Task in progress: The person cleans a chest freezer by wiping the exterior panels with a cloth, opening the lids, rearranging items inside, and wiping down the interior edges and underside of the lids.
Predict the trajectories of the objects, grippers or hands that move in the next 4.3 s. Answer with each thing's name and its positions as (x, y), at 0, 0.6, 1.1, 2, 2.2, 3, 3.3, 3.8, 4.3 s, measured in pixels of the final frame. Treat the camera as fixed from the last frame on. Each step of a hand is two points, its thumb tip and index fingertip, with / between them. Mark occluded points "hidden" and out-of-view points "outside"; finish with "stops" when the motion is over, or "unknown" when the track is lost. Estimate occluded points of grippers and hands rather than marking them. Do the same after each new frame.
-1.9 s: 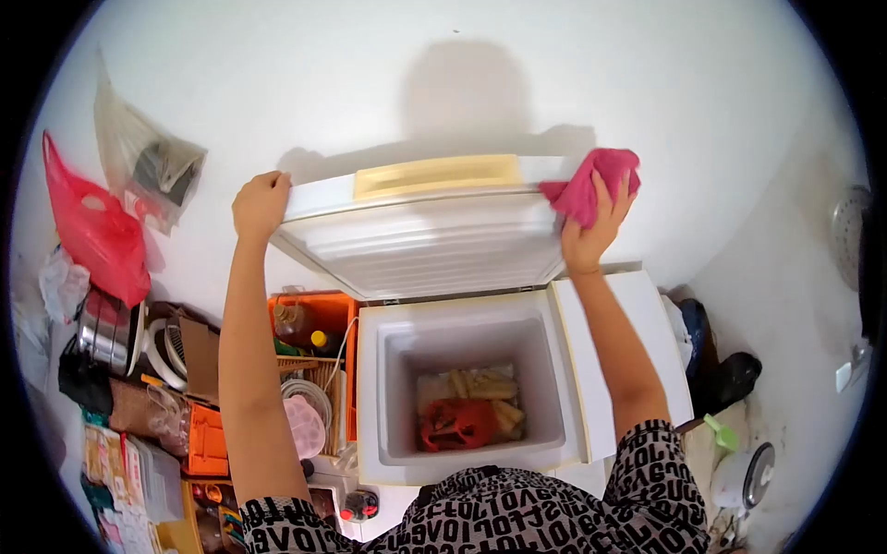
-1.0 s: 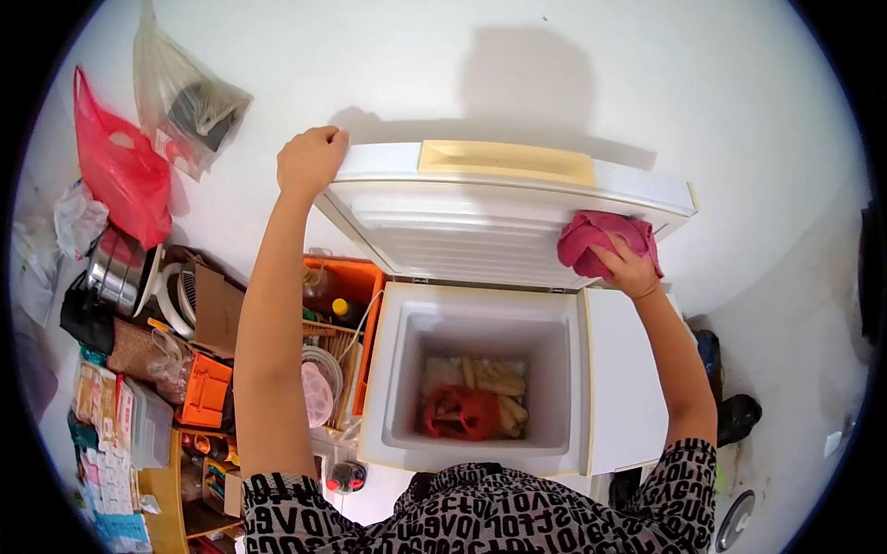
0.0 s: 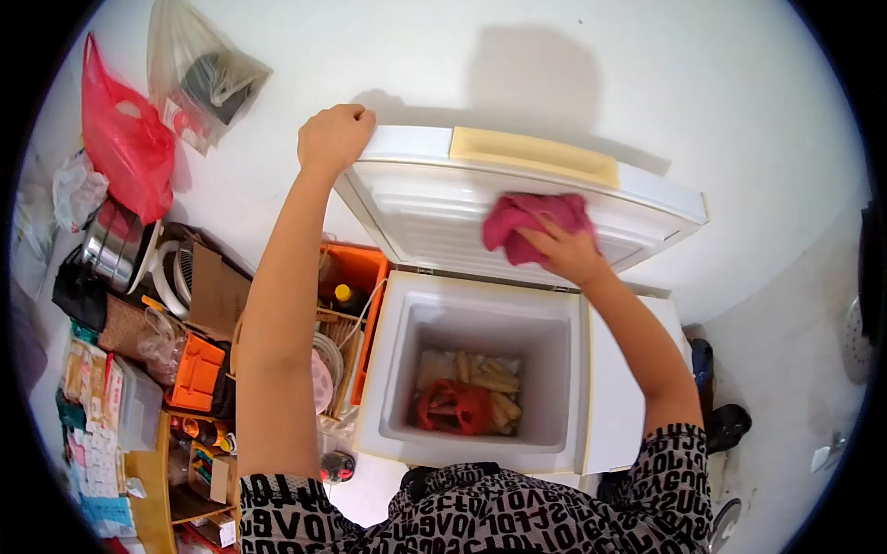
pink cleaning cloth: (536, 224) (621, 248) (428, 232) (386, 220) (408, 257) (589, 275) (673, 220) (652, 250) (674, 184)
white freezer lid with yellow handle: (513, 205) (528, 208) (525, 200) (484, 191) (488, 184) (533, 205) (539, 201) (548, 198) (517, 196)
left hand: (370, 115)/(363, 124) (368, 112)/(360, 119) (369, 114)/(359, 123) (375, 106)/(364, 115) (371, 105)/(361, 113) (358, 100)/(340, 117) (369, 98)/(352, 112) (379, 97)/(360, 114) (371, 103)/(362, 114)
right hand: (536, 250)/(515, 228) (618, 271)/(609, 254) (401, 235)/(385, 235) (380, 232)/(378, 210) (398, 265)/(396, 256) (568, 277)/(588, 263) (639, 217)/(671, 201) (631, 244)/(638, 235) (670, 189)/(680, 168)

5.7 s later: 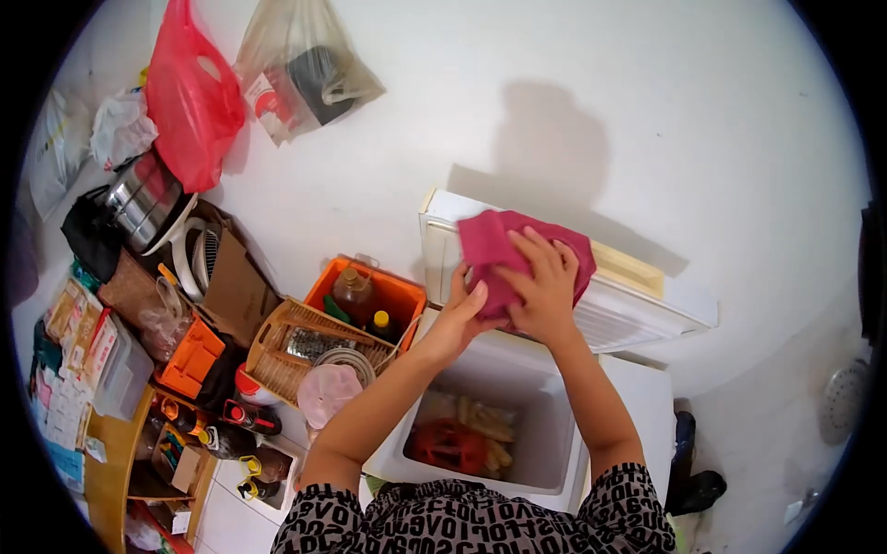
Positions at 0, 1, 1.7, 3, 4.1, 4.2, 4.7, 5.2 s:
pink cleaning cloth: (516, 258) (458, 248) (447, 272) (471, 252) (446, 312) (457, 313) (494, 345) (438, 323)
white freezer lid with yellow handle: (575, 284) (560, 277) (554, 273) (554, 281) (532, 269) stops
left hand: (481, 290)/(481, 269) (472, 220)/(461, 202) (462, 212)/(471, 200) (574, 239)/(579, 213) (420, 294)/(436, 284) (435, 291)/(452, 290) (485, 349)/(496, 337) (431, 330)/(428, 320)
right hand: (525, 284)/(518, 261) (629, 248)/(625, 247) (630, 244)/(625, 244) (633, 251)/(628, 246) (632, 243)/(623, 235) (634, 245)/(626, 238) stops

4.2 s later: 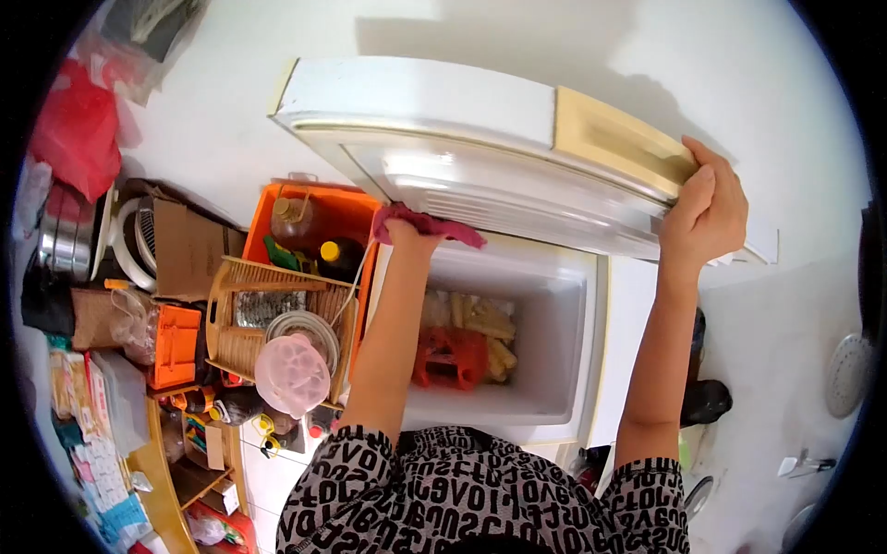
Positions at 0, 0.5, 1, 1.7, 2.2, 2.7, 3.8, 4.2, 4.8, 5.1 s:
pink cleaning cloth: (423, 224) (478, 250) (405, 234) (380, 372) (478, 409) (565, 432) (542, 416) (581, 360) (583, 348) (599, 276)
white freezer lid with yellow handle: (520, 173) (501, 166) (507, 172) (535, 215) (571, 255) (605, 294) (416, 110) stops
left hand: (387, 204)/(411, 194) (469, 256)/(480, 238) (397, 246)/(391, 233) (381, 402)/(366, 384) unknown

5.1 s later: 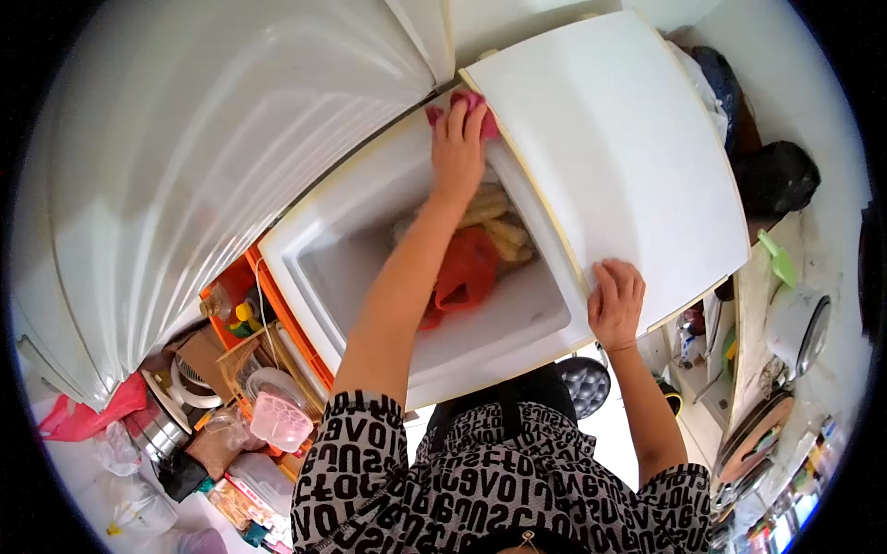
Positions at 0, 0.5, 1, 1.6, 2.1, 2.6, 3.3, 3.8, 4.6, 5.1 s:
pink cleaning cloth: (466, 115) (330, 203) (338, 190) (386, 392) (334, 311) (417, 376) (447, 373) (388, 369) stops
red plastic bag of food: (463, 273) (463, 273) (463, 273) (463, 273) (463, 273) (463, 273) (463, 273) (447, 276) (421, 213) (453, 196)
left hand: (481, 138)/(481, 102) (325, 219)/(316, 194) (341, 205)/(334, 181) (367, 409)/(372, 389) (330, 336)/(323, 320) (420, 395)/(411, 377) (433, 392)/(423, 379) (387, 385)/(381, 379) stops
right hand: (601, 290)/(599, 267) (604, 290)/(601, 269) (604, 290)/(600, 269) (607, 288)/(602, 267) (611, 285)/(606, 263) (613, 286)/(609, 269) (581, 294)/(571, 285) (445, 327)/(444, 313) (430, 184)/(430, 179) (450, 253)/(440, 248)

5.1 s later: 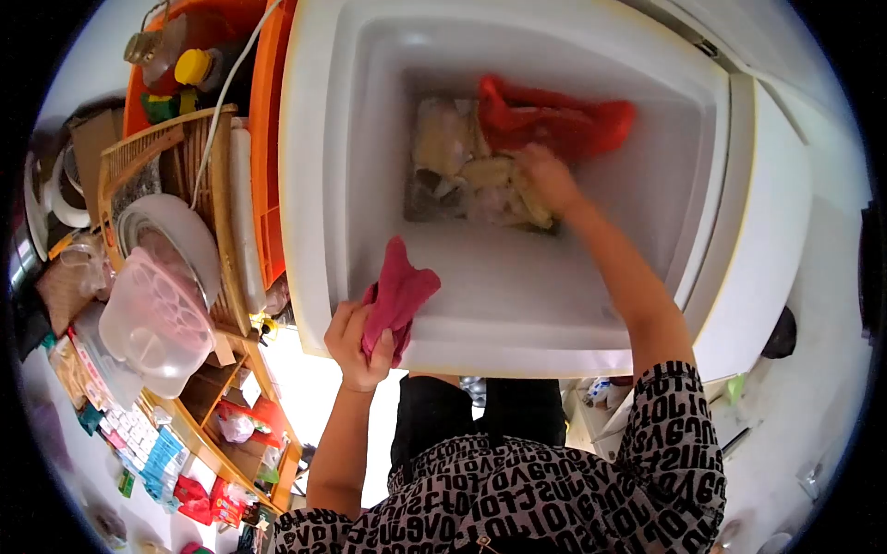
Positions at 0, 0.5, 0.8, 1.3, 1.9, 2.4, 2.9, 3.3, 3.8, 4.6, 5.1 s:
pink cleaning cloth: (396, 298) (402, 323) (389, 323) (415, 321) (399, 298) (395, 294) (392, 294) (393, 295) (398, 296) (394, 293) (547, 317)
red plastic bag of food: (550, 122) (550, 122) (550, 122) (550, 122) (550, 122) (550, 122) (550, 122) (547, 124) (499, 139) (461, 175) (461, 175)
small translucent bag of frozen meat: (491, 204) (479, 200) (483, 204) (541, 209) (562, 230) (770, 317) (779, 308) stops
left hand: (392, 329)/(376, 307) (394, 344)/(375, 325) (377, 335)/(362, 320) (408, 349)/(389, 327) (391, 330)/(378, 308) (391, 322)/(381, 304) (391, 324)/(381, 303) (390, 328)/(375, 306) (390, 325)/(376, 303) (389, 325)/(377, 304) (552, 388)/(563, 353)
right hand: (527, 177)/(518, 162) (499, 212)/(489, 206) (500, 223)/(494, 217) (531, 210)/(531, 205) (577, 197)/(558, 201) (780, 325)/(779, 299) (718, 258)/(729, 242) (593, 114)/(585, 108) (550, 219)/(541, 213) (494, 324)/(494, 300) (538, 378)/(563, 342)

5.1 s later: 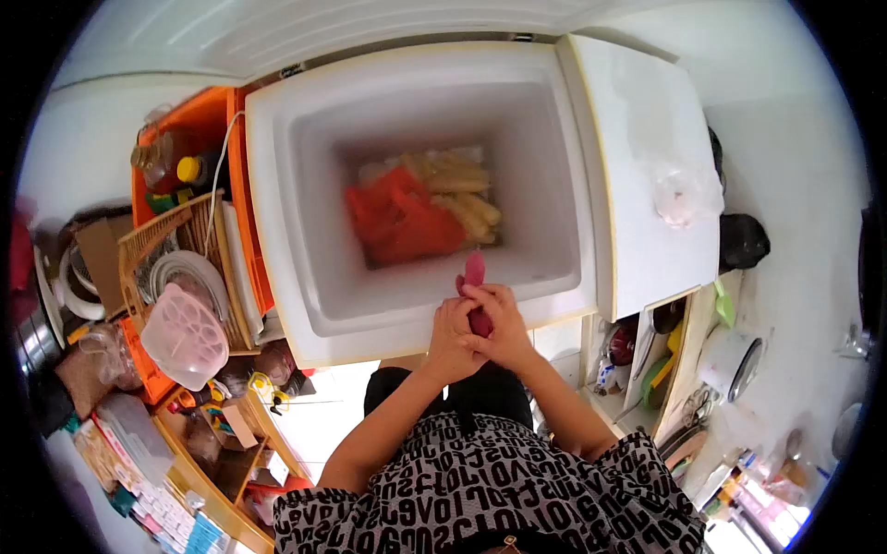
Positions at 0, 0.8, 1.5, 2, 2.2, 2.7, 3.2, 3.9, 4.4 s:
pink cleaning cloth: (475, 291) (486, 302) (674, 260) (687, 269) (687, 269) (687, 269) (687, 269) (515, 50) hidden
white freezer lid with yellow handle: (340, 25) (340, 25) (340, 25) outside outside outside outside outside outside
small translucent bag of frozen meat: (685, 198) (685, 198) (685, 198) (664, 207) (673, 238) (682, 292) (696, 226) hidden hidden
left hand: (491, 340)/(479, 301) (433, 345)/(429, 327) (679, 270)/(691, 257) unknown
right hand: (464, 325)/(470, 290) (497, 329)/(491, 320) (699, 248)/(723, 235) (658, 217)/(662, 198) (672, 242)/(674, 230) (672, 313)/(676, 298) (702, 228)/(705, 232) (517, 73)/(518, 47) (346, 100)/(339, 93)

